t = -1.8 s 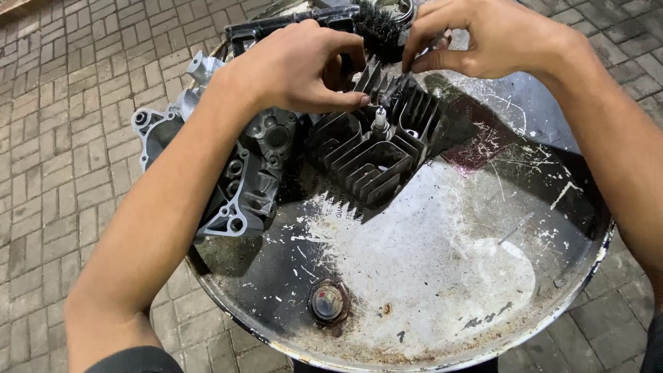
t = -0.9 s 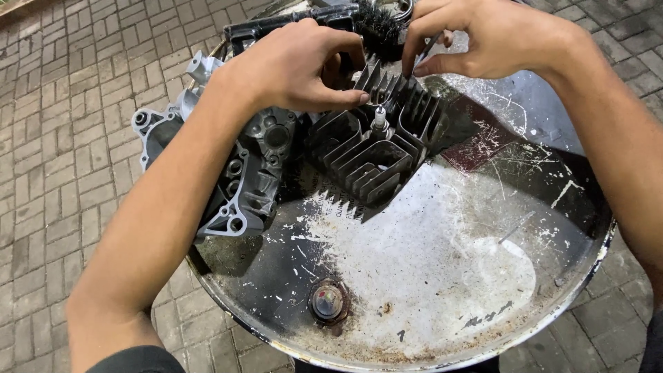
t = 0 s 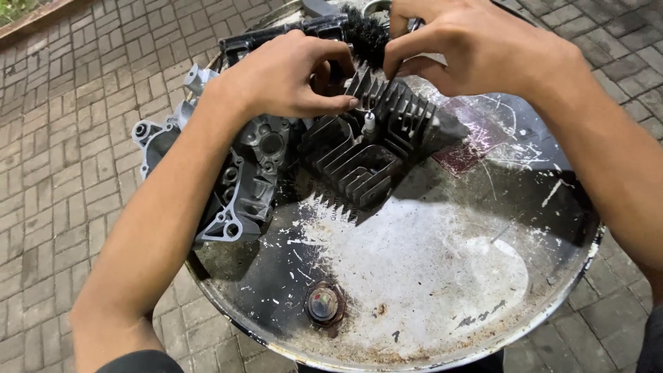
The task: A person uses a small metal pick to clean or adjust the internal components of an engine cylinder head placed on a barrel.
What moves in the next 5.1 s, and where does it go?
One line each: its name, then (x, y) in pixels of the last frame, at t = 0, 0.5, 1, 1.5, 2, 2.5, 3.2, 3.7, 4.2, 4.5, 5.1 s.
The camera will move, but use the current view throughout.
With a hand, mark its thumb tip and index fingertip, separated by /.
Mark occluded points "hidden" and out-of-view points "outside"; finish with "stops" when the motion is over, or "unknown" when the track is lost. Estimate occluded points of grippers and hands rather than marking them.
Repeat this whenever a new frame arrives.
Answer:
left hand: (355, 105)/(346, 83) (356, 76)/(343, 80) (339, 80)/(312, 93) (304, 96)/(317, 94) (305, 98)/(324, 94) (313, 99)/(335, 84) (321, 103)/(338, 70) (315, 98)/(323, 94) stops
right hand: (401, 72)/(388, 74) (420, 55)/(396, 72) (412, 57)/(393, 66) (390, 78)/(379, 80) (397, 68)/(386, 79) (408, 59)/(391, 74) (417, 59)/(394, 68) (392, 91)/(387, 83) (392, 96)/(390, 89) (400, 87)/(399, 81) (389, 90)/(392, 85)

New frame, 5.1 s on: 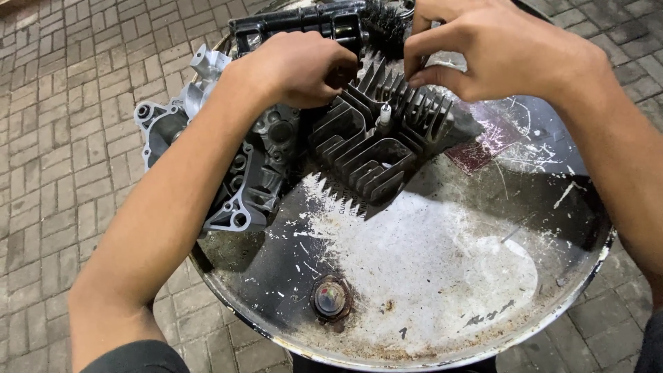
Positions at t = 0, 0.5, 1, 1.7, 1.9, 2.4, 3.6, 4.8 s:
thin metal pick: (417, 73) (426, 61) (421, 69) (422, 60) (418, 75) (425, 62) (428, 56) (428, 57)
right hand: (411, 83)/(414, 78) (424, 72)/(421, 69) (427, 69)/(421, 66) (436, 54)/(416, 53) (418, 85)/(411, 77) (440, 52)/(415, 54) (438, 45)/(418, 41) (449, 49)/(415, 50)

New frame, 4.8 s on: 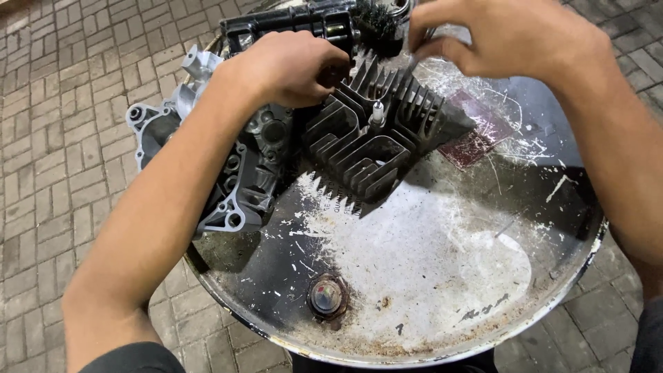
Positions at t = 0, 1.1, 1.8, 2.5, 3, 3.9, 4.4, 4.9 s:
thin metal pick: (418, 54) (416, 55) (425, 57) (420, 67) (429, 54) (419, 81) (432, 63) (430, 78)
left hand: (326, 88)/(330, 83) (325, 87)/(331, 82) (326, 90)/(347, 61) (323, 89)/(333, 81) (325, 90)/(346, 66) (329, 91)/(345, 72) (325, 91)/(337, 78) (324, 90)/(340, 78)
right hand: (439, 46)/(405, 47) (413, 69)/(406, 64) (420, 76)/(414, 73) (415, 80)/(415, 74) (440, 47)/(431, 41) (419, 98)/(411, 88) (422, 76)/(430, 70) (427, 100)/(425, 91)

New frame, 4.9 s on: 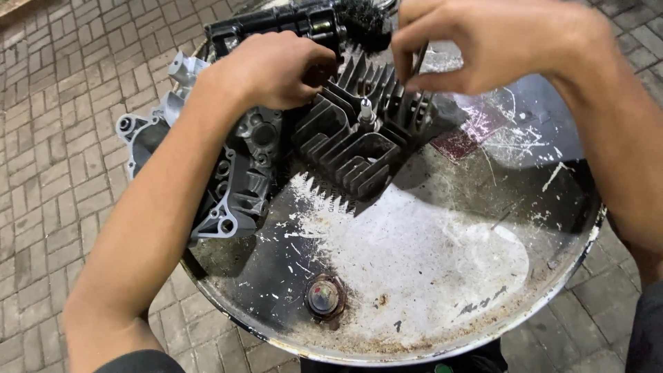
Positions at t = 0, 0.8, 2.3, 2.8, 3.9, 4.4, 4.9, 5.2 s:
thin metal pick: (414, 73) (419, 90) hidden (435, 73) (422, 58) (418, 59) (420, 54) (422, 51)
left hand: (311, 90)/(327, 76) (312, 91)/(331, 66) (313, 90)/(329, 68) (313, 92)/(334, 59) (312, 92)/(331, 65) (311, 89)/(328, 74) (310, 93)/(333, 71) (311, 94)/(334, 56)
right hand: (413, 95)/(410, 86) (419, 110)/(418, 106) unknown

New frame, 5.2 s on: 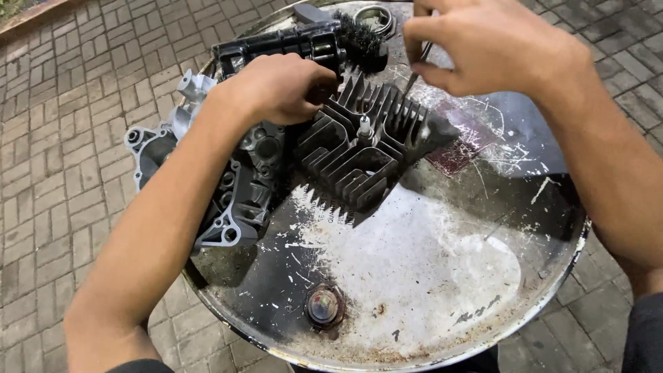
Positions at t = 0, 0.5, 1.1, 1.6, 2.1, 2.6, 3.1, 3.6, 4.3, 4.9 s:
thin metal pick: (415, 73) (406, 92) (414, 75) stops
left hand: (313, 110)/(334, 76) (314, 105)/(326, 96) (312, 107)/(329, 92) (313, 109)/(334, 81) (314, 106)/(331, 92) (310, 106)/(328, 94) (313, 105)/(330, 91) (313, 106)/(332, 88) (312, 106)/(333, 88) (313, 105)/(324, 99)
right hand: (418, 74)/(417, 64) (402, 104)/(406, 95) (417, 81)/(417, 74) stops

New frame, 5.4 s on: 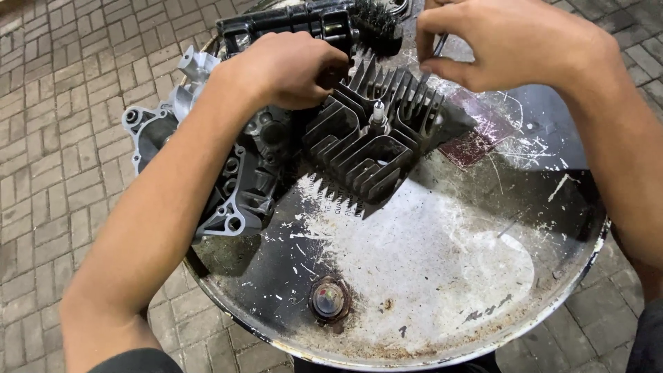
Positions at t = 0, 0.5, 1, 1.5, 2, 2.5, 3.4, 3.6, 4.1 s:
left hand: (322, 90)/(337, 81) (322, 89)/(332, 84) (324, 92)/(344, 64) (322, 90)/(345, 62) (322, 93)/(345, 61) (322, 90)/(344, 63) (321, 90)/(339, 70) (324, 91)/(339, 73) (321, 92)/(345, 61)

